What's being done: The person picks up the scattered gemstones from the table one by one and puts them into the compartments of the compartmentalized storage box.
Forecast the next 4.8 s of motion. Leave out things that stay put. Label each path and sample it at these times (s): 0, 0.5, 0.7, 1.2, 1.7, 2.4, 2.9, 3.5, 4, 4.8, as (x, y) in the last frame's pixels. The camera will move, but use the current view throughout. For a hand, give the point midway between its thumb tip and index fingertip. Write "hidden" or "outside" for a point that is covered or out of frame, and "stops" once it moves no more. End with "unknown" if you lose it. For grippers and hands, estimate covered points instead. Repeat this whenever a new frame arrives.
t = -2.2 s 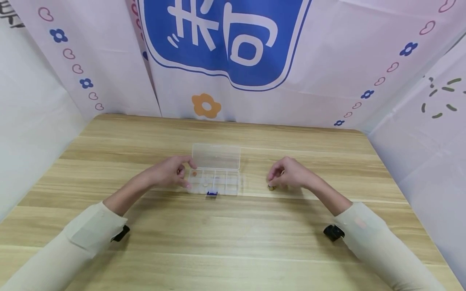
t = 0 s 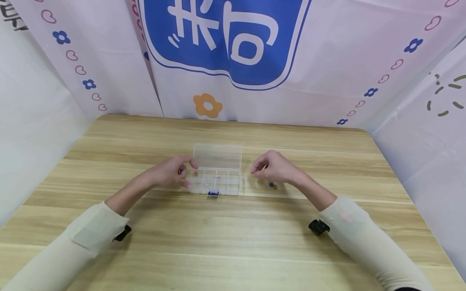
pale yellow gemstone: (252, 173) (240, 174) (235, 176) (227, 180) (222, 182) (225, 189) stops
right hand: (247, 175) (235, 175) (230, 176) (222, 180) (217, 182) (229, 178) (252, 177) (266, 183) (269, 187) (267, 180)

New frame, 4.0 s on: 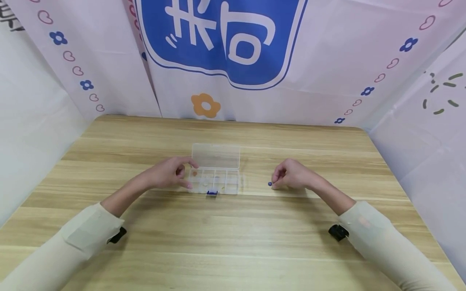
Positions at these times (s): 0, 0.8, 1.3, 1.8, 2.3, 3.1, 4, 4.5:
amber gemstone: (274, 187) (271, 178) (260, 175) (249, 173) (237, 170) (233, 170) (230, 174) (230, 174)
right hand: (267, 186) (266, 179) (255, 176) (242, 174) (231, 172) (228, 170) (253, 172) (261, 179)

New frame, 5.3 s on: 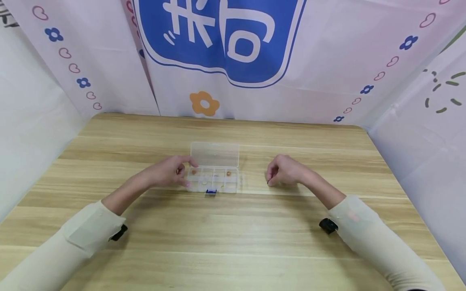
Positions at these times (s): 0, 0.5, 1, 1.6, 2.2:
dark blue gemstone: (268, 183) (265, 178) (258, 173) (245, 171) (234, 176)
right hand: (263, 183) (261, 179) (253, 174) (240, 172) (228, 177)

